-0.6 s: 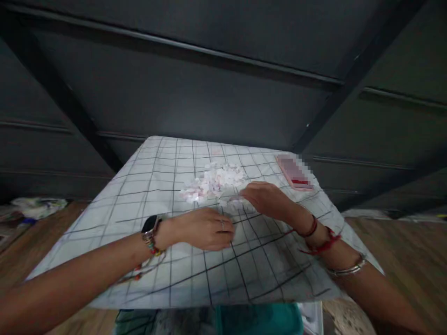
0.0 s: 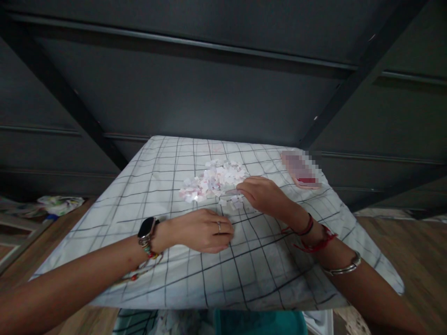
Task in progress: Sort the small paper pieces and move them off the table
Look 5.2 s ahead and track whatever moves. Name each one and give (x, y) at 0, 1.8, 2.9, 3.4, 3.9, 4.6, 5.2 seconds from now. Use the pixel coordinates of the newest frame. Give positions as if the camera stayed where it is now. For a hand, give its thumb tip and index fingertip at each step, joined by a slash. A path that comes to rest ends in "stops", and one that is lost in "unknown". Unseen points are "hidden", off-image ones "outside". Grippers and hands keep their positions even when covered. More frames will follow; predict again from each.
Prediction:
small metal tweezers: (233, 191) (227, 201) (244, 200) (249, 199) (252, 190) (252, 200) (242, 216)
right hand: (241, 191)/(242, 195) (236, 198)/(233, 202) (254, 202)/(252, 207) (257, 203)/(256, 204) (260, 192)/(259, 193) (261, 199)/(257, 201) (248, 222)/(249, 224)

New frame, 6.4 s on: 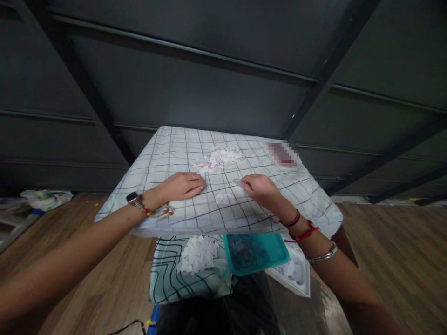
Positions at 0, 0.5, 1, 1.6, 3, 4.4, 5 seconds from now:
small metal tweezers: (237, 181) (199, 207) (190, 232) (232, 154) (236, 159) (238, 167) (230, 167)
small clump of white paper scraps: (224, 198) (203, 217) hidden hidden hidden hidden hidden
left hand: (202, 188)/(205, 189) (199, 182)/(199, 185) (197, 184)/(198, 185) (226, 188)/(227, 188) (219, 195)/(232, 184) (218, 192)/(228, 185) (218, 191)/(226, 186)
right hand: (240, 183)/(241, 187) (204, 209)/(206, 212) (201, 234)/(203, 236) (238, 153)/(237, 156) (243, 161)/(244, 166) (242, 165)/(245, 170) (236, 168)/(238, 173)

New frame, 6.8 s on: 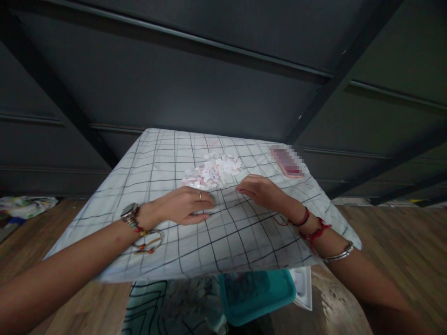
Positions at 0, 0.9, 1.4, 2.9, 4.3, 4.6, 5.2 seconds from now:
small metal tweezers: (234, 190) (251, 229) (269, 255) (204, 181) hidden (241, 156) (240, 188)
pile of pink and white paper scraps: (214, 172) (214, 172) (214, 172) (213, 178) (234, 172) (236, 173) (237, 175)
left hand: (208, 216)/(215, 211) (214, 223)/(217, 214) (231, 261)/(241, 221) (174, 169)/(176, 160) (207, 176)/(201, 164) stops
right hand: (240, 192)/(240, 196) (262, 226)/(259, 228) (283, 261)/(277, 259) (210, 177)/(207, 182) (248, 152)/(243, 154) (248, 158)/(244, 159) (250, 189)/(244, 191)

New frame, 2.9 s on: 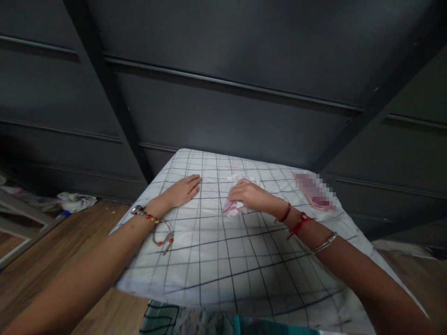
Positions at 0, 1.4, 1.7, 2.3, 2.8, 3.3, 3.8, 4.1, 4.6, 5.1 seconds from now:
small metal tweezers: (227, 203) hidden (265, 182) (264, 216) (257, 225) (263, 224) (268, 220) (269, 218) (268, 217) (271, 223)
pile of pink and white paper scraps: (235, 201) (255, 196) (258, 198) stops
left hand: (200, 188)/(202, 179) (229, 198)/(224, 185) (228, 198)/(223, 185) (227, 199)/(223, 186) (227, 199)/(223, 186) (238, 211)/(234, 188) (246, 249)/(247, 202) unknown
right hand: (234, 200)/(230, 204) (272, 178)/(266, 179) (273, 185)/(268, 184) (274, 219)/(267, 219) (270, 228)/(263, 230) (278, 232)/(271, 231) (280, 229)/(274, 228) (281, 226)/(275, 225) stops

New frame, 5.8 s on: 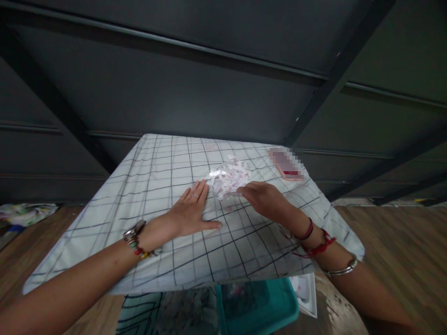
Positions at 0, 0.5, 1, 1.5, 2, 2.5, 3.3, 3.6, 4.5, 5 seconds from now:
small metal tweezers: (233, 193) (237, 195) (235, 192) (234, 196) (245, 194) (237, 194) (234, 193) (237, 195) (236, 189) (236, 193)
right hand: (247, 196)/(240, 194) (248, 201)/(242, 200) (249, 197)/(243, 196) (249, 203)/(242, 202) (257, 199)/(252, 197) (250, 197)/(243, 195) (248, 199)/(241, 200) (251, 200)/(244, 200) (248, 192)/(243, 193) (250, 195)/(244, 196)

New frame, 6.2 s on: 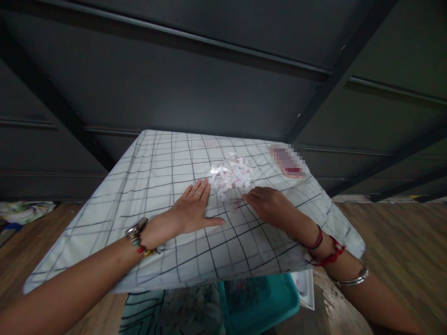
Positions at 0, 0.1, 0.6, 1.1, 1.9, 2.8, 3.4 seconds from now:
small metal tweezers: (239, 197) (238, 198) (231, 199) (231, 199) (229, 209) (227, 212) (221, 219)
right hand: (251, 200)/(245, 200) (250, 201)/(243, 200) (246, 203)/(238, 203) (245, 201)/(239, 202) (239, 209)/(233, 209) (240, 214)/(237, 213) (233, 218)/(229, 217)

